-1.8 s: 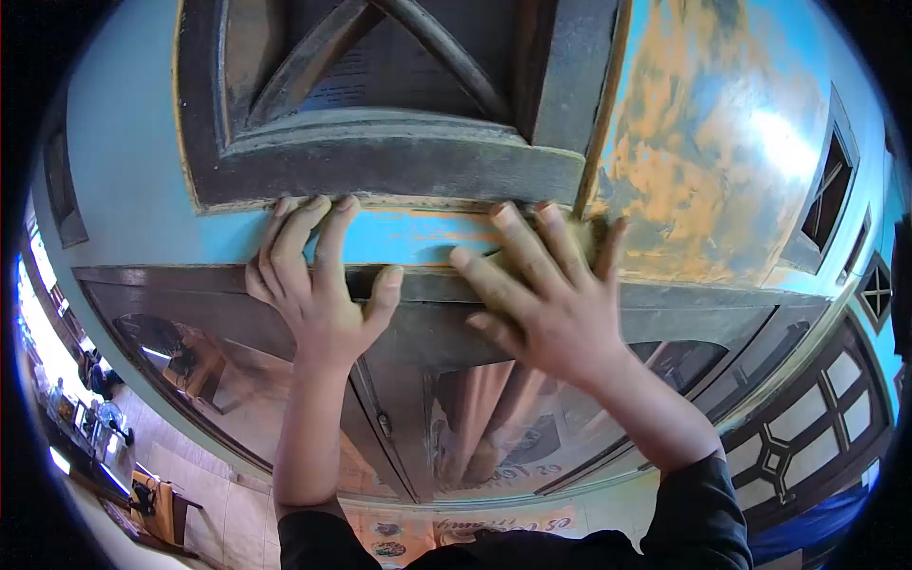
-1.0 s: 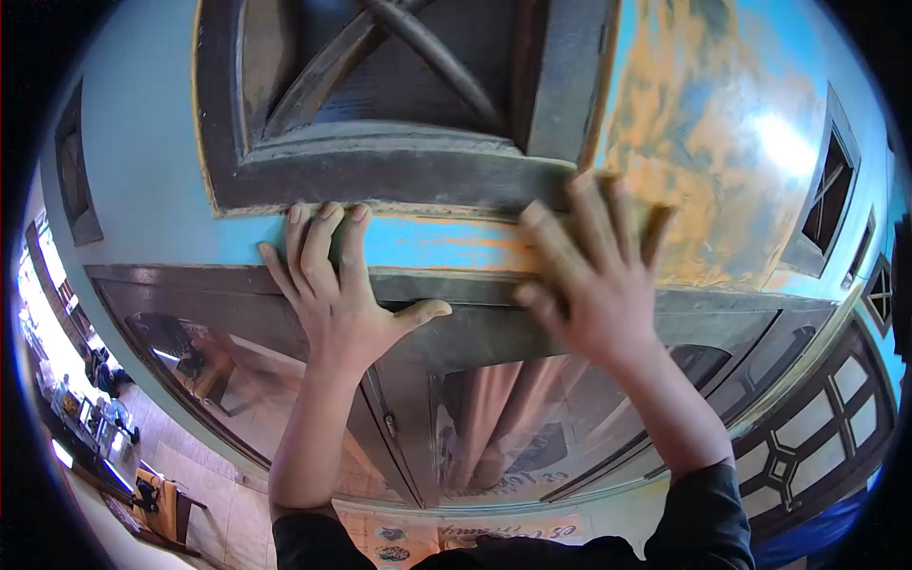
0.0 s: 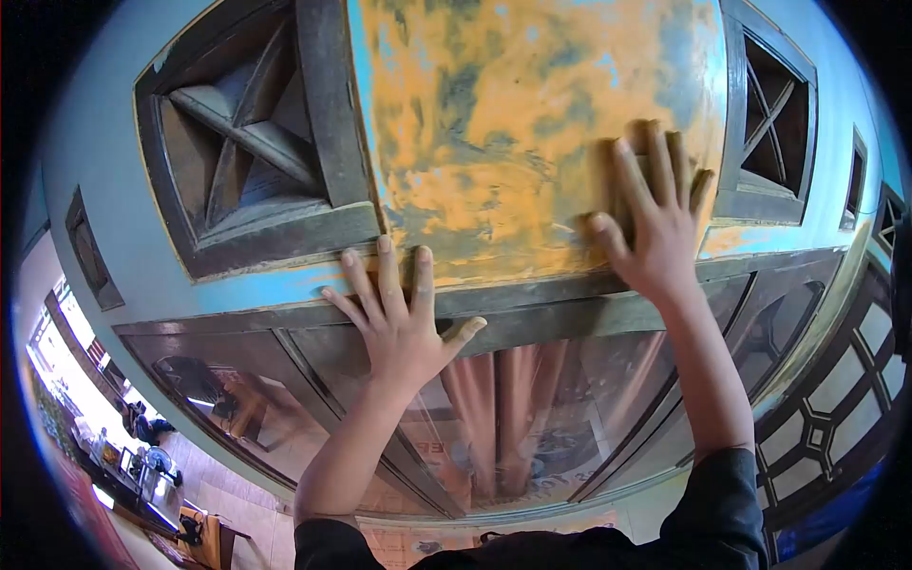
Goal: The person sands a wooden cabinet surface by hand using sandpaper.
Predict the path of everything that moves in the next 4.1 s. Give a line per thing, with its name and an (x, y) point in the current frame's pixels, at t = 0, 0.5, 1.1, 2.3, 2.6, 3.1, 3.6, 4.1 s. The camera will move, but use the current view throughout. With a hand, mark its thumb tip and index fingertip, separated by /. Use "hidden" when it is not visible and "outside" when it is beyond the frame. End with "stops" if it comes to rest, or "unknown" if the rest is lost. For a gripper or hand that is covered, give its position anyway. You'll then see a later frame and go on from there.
yellow-green sandpaper sheet: (653, 192) (645, 139) (627, 156) outside outside (704, 16) outside outside
left hand: (478, 319)/(417, 245) (537, 203)/(515, 109) (597, 192)/(604, 127) outside (599, 8)/outside outside outside outside
right hand: (589, 217)/(608, 145) (613, 150)/(611, 78) (657, 179)/(642, 127) (657, 184)/(652, 124) (657, 181)/(652, 121) (658, 189)/(656, 130) (656, 187)/(656, 128) (666, 176)/(666, 118)

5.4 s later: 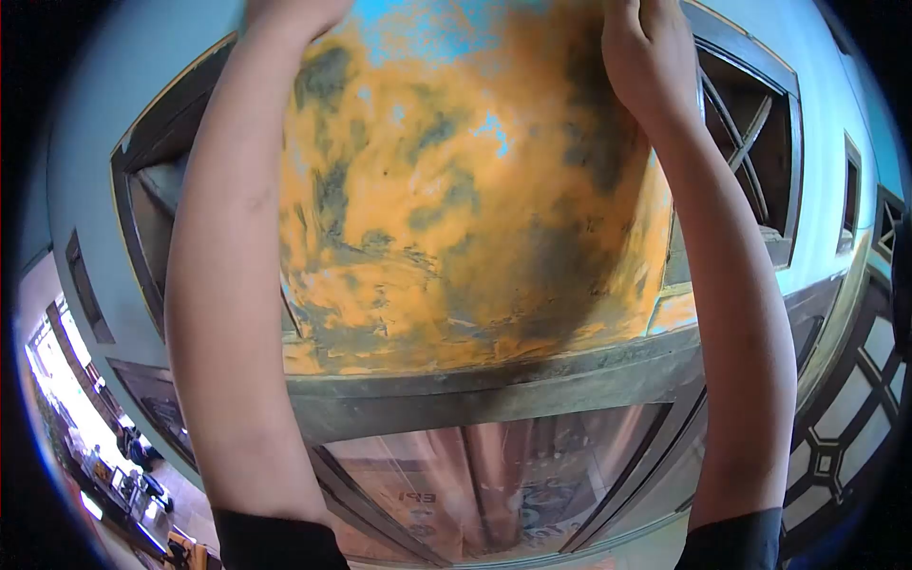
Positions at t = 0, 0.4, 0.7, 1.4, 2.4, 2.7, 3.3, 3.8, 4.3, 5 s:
yellow-green sandpaper sheet: hidden (337, 264) (275, 139) (288, 216) (432, 288) (345, 197) (358, 250) (278, 161) (308, 250) (469, 81)
left hand: outside (377, 302)/(362, 226) (317, 153)/(283, 85) (340, 238)/(283, 173) (438, 327)/(439, 240) (391, 242)/(364, 158) (355, 381)/(342, 334) (332, 385)/(313, 334) (325, 382)/(314, 336) (370, 269)/(354, 186)
right hand: outside outside (564, 4)/outside (545, 78)/(542, 10) (547, 129)/(542, 57) (555, 129)/(550, 61) (365, 298)/(309, 249) (288, 191)/(242, 147) (327, 299)/(277, 263) (463, 140)/(422, 82)

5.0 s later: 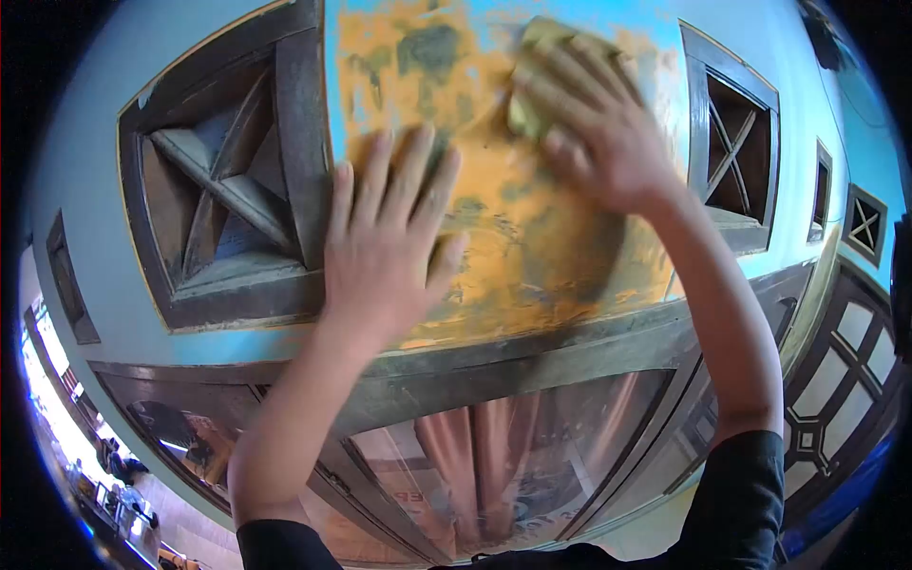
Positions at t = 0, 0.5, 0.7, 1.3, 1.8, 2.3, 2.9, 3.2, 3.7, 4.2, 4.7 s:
yellow-green sandpaper sheet: (563, 83) (592, 64) (558, 69) (572, 151) (597, 93) (594, 50) (587, 2) (604, 22) (635, 28) outside outside
right hand: (550, 128)/(522, 75) (557, 106)/(541, 49) (539, 113)/(514, 60) (562, 205)/(531, 148) (549, 159)/(540, 84) (574, 21)/outside (607, 34)/(596, 8) (649, 22)/(624, 21) (694, 15)/outside (653, 11)/outside (647, 22)/outside

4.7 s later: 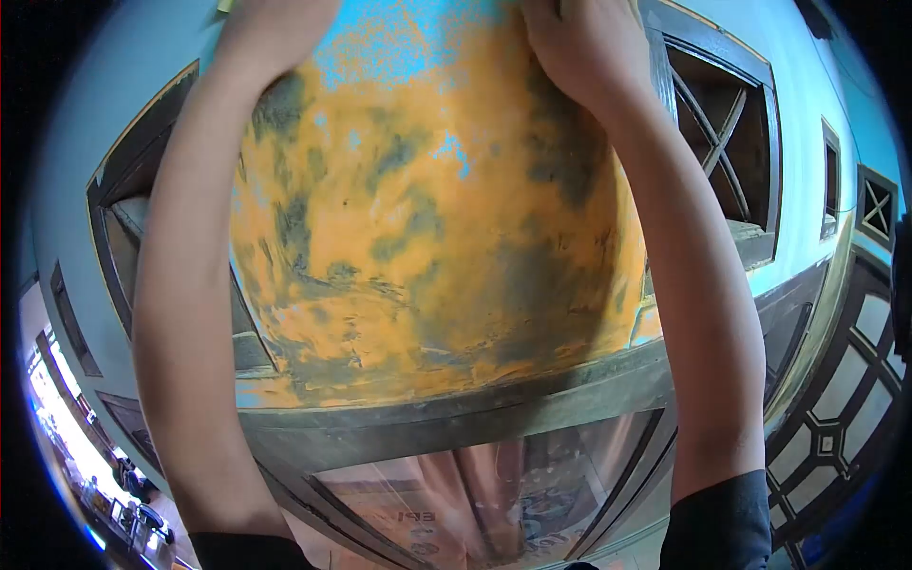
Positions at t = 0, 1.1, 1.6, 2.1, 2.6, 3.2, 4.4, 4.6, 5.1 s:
yellow-green sandpaper sheet: (228, 6) (479, 104) (451, 26) outside (321, 16) (302, 5) (445, 117) (420, 118) (400, 135)
left hand: outside (472, 159)/(485, 93) (481, 49)/outside outside (391, 53)/outside (364, 4)/outside (516, 298)/(511, 213) (391, 278)/(381, 193) (289, 44)/outside
right hand: outside (563, 24)/outside (625, 22)/outside (599, 21)/outside (568, 39)/outside (570, 42)/outside (447, 119)/(436, 52) (405, 136)/(422, 42) (395, 154)/(380, 53)

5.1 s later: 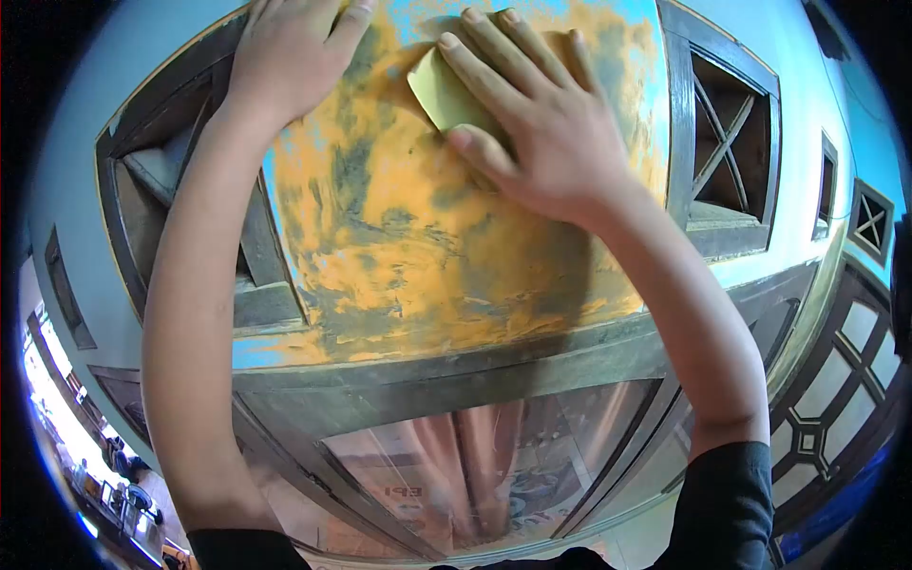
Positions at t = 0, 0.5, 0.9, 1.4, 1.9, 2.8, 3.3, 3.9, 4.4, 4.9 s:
yellow-green sandpaper sheet: (470, 97) (458, 56) hidden hidden hidden (531, 319) (663, 295) (575, 92) (527, 206) (523, 233)
left hand: outside outside outside outside (375, 89)/(367, 10) (428, 380)/(388, 322) (538, 382)/(546, 315) (385, 199)/(375, 115) (393, 206)/(374, 120) unknown
right hand: (464, 113)/(458, 21) (463, 27)/outside outside outside outside (511, 363)/(503, 311) (623, 311)/(649, 262) (540, 128)/(549, 49) (561, 270)/(485, 198) (527, 206)/(513, 193)

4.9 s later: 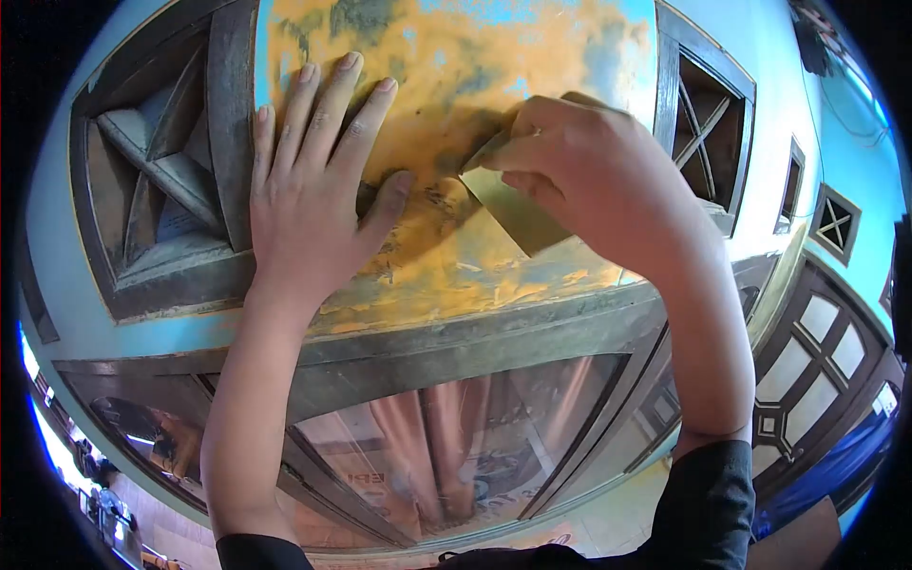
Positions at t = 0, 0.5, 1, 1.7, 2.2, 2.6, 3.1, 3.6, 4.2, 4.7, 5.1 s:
yellow-green sandpaper sheet: (524, 199) (540, 129) (557, 78) (601, 55) (581, 116) (551, 180) (483, 164) outside outside hidden hidden
right hand: (530, 174)/(516, 161) (484, 174)/(497, 146) (496, 100)/(504, 24) (518, 80)/(538, 10) (508, 142)/(512, 66) (525, 160)/(508, 134) (521, 121)/(524, 99) (605, 134)/(624, 90) (605, 132)/(635, 78) (580, 142)/(597, 80) (574, 142)/(593, 77)

